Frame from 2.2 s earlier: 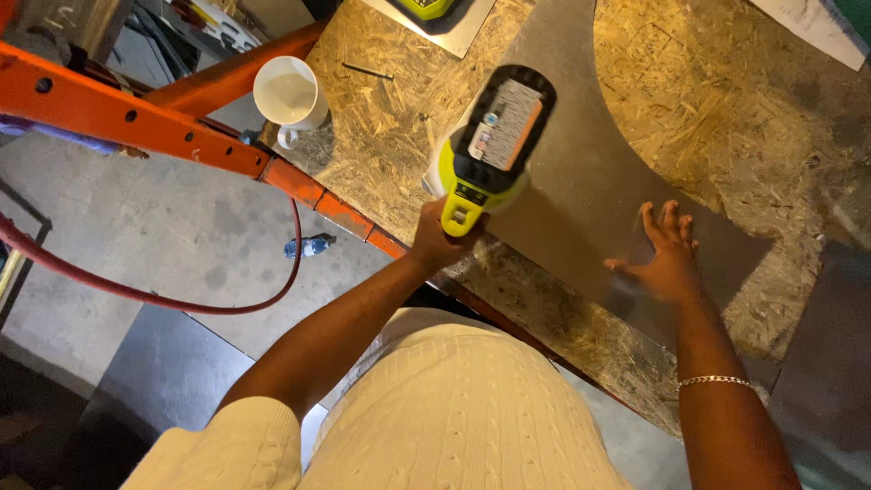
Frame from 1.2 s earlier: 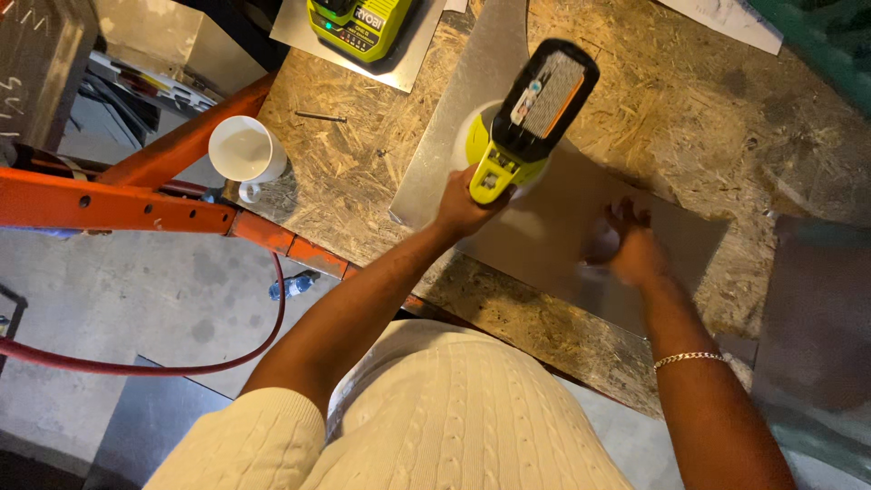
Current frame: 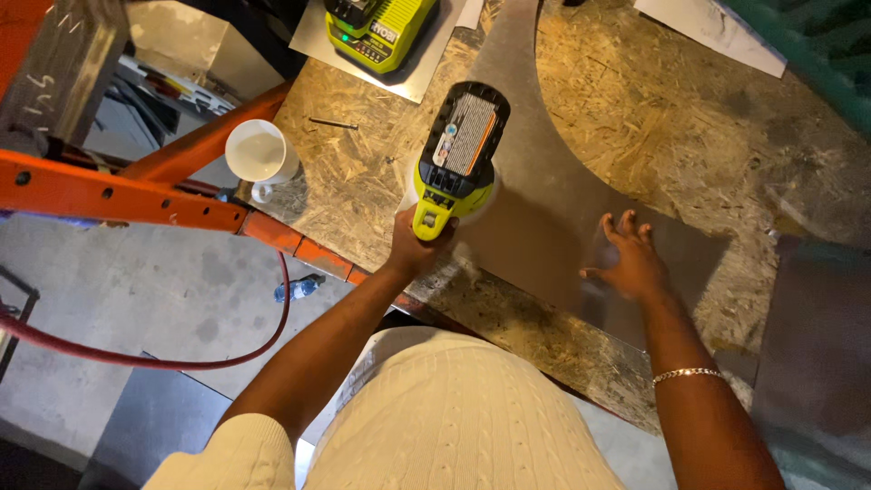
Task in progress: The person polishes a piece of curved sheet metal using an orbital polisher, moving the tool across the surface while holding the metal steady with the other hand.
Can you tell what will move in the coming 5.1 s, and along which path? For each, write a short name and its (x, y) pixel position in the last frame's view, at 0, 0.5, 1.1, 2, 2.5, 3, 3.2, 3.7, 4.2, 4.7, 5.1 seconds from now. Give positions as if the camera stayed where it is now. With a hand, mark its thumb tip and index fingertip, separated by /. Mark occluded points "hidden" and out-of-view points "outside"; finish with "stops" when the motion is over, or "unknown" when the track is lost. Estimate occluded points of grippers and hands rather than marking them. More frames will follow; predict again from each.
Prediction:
yellow-green cordless orbital polisher: (456, 166) (476, 116) (497, 49) (523, 12) (502, 45) (453, 170) (439, 191) (460, 172) (496, 93) (502, 25) (504, 41)
left hand: (457, 219)/(447, 221) (474, 172)/(464, 172) (503, 96)/(491, 95) (534, 14)/(520, 17) (498, 113)/(485, 105) (447, 228)/(435, 231) (433, 246)/(422, 252) (454, 227)/(446, 230) (490, 151)/(479, 149) (507, 69)/(498, 65) (508, 97)/(501, 90)
right hand: (581, 272)/(607, 214) (583, 273)/(609, 215) (583, 272)/(608, 216) (584, 272)/(608, 214) (584, 272)/(611, 213) (581, 273)/(608, 215) (582, 272)/(610, 215) (582, 270)/(610, 215) (586, 273)/(610, 221) (583, 271)/(609, 216) (585, 276)/(631, 224)

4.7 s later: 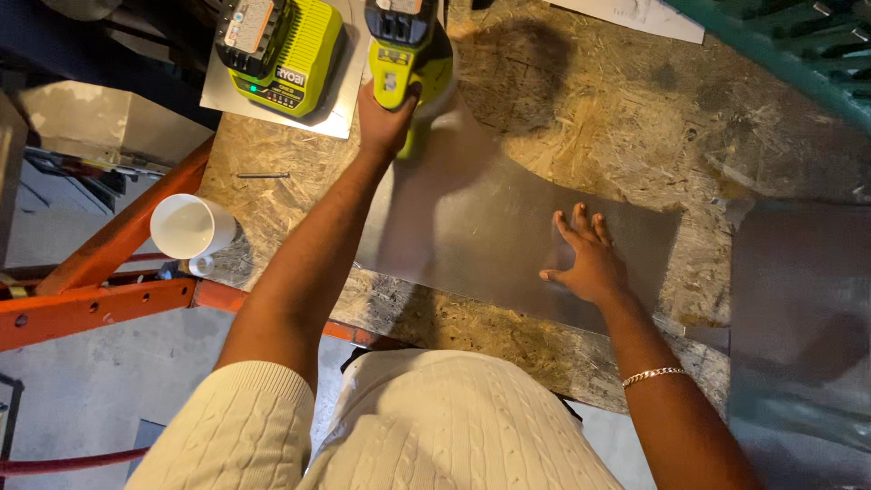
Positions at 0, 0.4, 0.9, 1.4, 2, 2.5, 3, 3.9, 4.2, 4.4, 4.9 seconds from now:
yellow-green cordless orbital polisher: (406, 48) (413, 62) (473, 121) (475, 124) (379, 129) (409, 137) (493, 155) (434, 144) (381, 141) (366, 142) (449, 155)
left hand: (422, 91)/(413, 88) (430, 117)/(422, 111) (477, 181)/(469, 173) (478, 184)/(470, 179) (399, 178)/(392, 188) (428, 188)/(417, 195) (495, 214)/(486, 211) (445, 202)/(436, 198) (400, 192)/(392, 199) (393, 191)/(384, 201) (460, 211)/(449, 210)
right hand: (543, 273)/(558, 213) (545, 278)/(581, 218) (588, 287)/(624, 231) stops

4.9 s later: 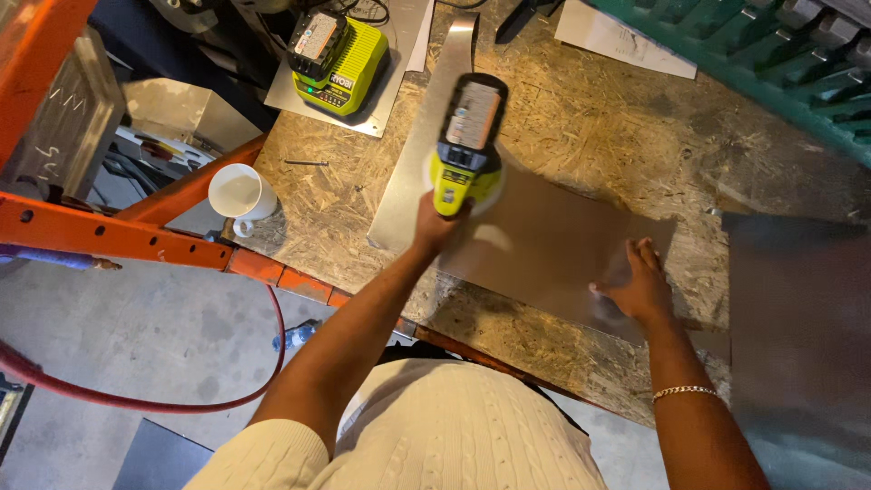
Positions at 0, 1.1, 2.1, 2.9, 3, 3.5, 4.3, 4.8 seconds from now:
yellow-green cordless orbital polisher: (467, 150) (490, 165) (452, 167) (532, 209) (520, 205) (428, 181) (447, 194) (519, 218)
left hand: (473, 199)/(464, 199) (485, 218)/(478, 214) (462, 216)/(451, 217) (513, 258)/(513, 248) (503, 257)/(501, 247) (432, 230)/(423, 229) (455, 243)/(445, 243) (503, 271)/(499, 263)

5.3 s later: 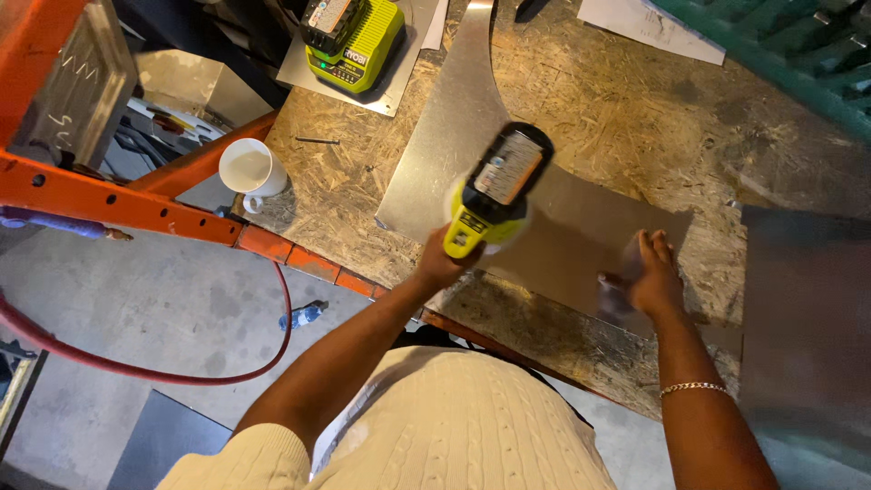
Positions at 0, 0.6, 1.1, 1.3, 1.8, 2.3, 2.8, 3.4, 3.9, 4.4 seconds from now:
yellow-green cordless orbital polisher: (497, 193) (397, 176) (430, 193) (462, 208) (533, 231) (565, 194) (510, 127) (425, 100) (465, 116) (552, 147)
left hand: (485, 246)/(478, 242) (412, 225)/(403, 232) (435, 244)/(428, 248) (458, 261)/(449, 262) (513, 293)/(508, 275) (541, 248)/(540, 239) (504, 181)/(496, 178) (438, 144)/(430, 153) (477, 167)/(465, 170) (544, 200)/(534, 195)
right hand: (602, 275)/(644, 231) (599, 276)/(642, 233) (599, 277)/(642, 232) (600, 276)/(642, 231) (625, 275)/(641, 236) stops

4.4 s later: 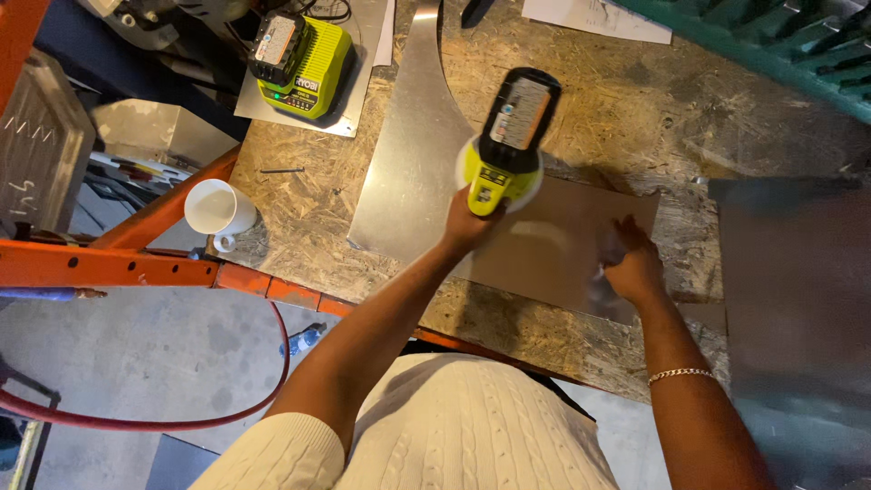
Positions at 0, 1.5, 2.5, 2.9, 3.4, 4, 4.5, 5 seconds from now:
yellow-green cordless orbital polisher: (506, 147) (487, 165) (540, 208) (574, 238) (505, 210) (427, 197) (476, 226) (544, 244)
left hand: (506, 201)/(496, 197) (487, 218)/(480, 215) (530, 265)/(524, 257) (548, 293)/(549, 277) (494, 268)/(488, 261) (444, 247)/(434, 250) (475, 282)/(465, 280) (530, 306)/(523, 291)
right hand: (602, 258)/(613, 217) (609, 260)/(618, 218) (604, 258)/(616, 219) (622, 257)/(611, 236) (613, 254)/(612, 218) (614, 259)/(619, 219) (615, 260)/(620, 220) (627, 255)/(619, 221)

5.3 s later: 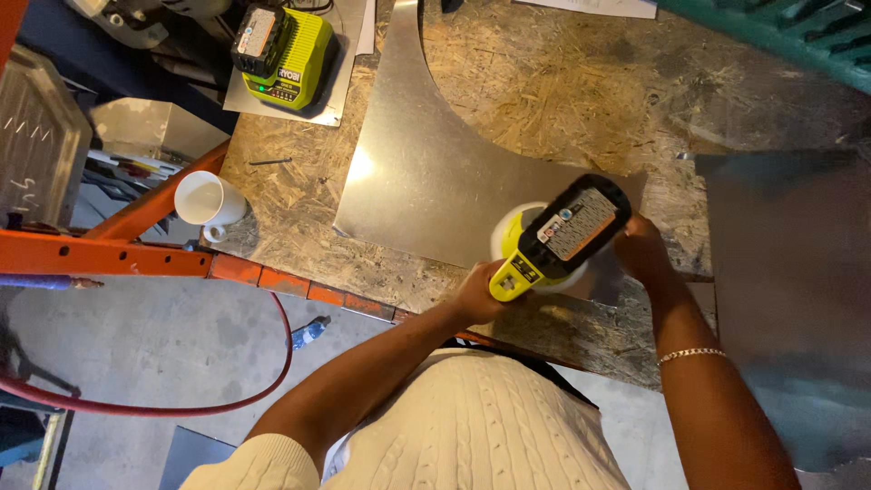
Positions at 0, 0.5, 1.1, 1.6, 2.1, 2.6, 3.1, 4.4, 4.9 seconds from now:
yellow-green cordless orbital polisher: (557, 240) (536, 222) (496, 210) (547, 239) (623, 176) (587, 173) (619, 202) (653, 257) (624, 253)
left hand: (529, 301)/(525, 285) (522, 285)/(516, 272) (430, 215)/(419, 183) (423, 207)/(408, 173) stops
right hand: (616, 238)/(603, 220) (568, 267)/(565, 263) (502, 264)/(519, 247) (547, 289)/(563, 282) (599, 227)/(614, 230) (569, 227)/(584, 229) (602, 257)/(614, 257) (627, 317)/(643, 315) (596, 315)/(618, 305)

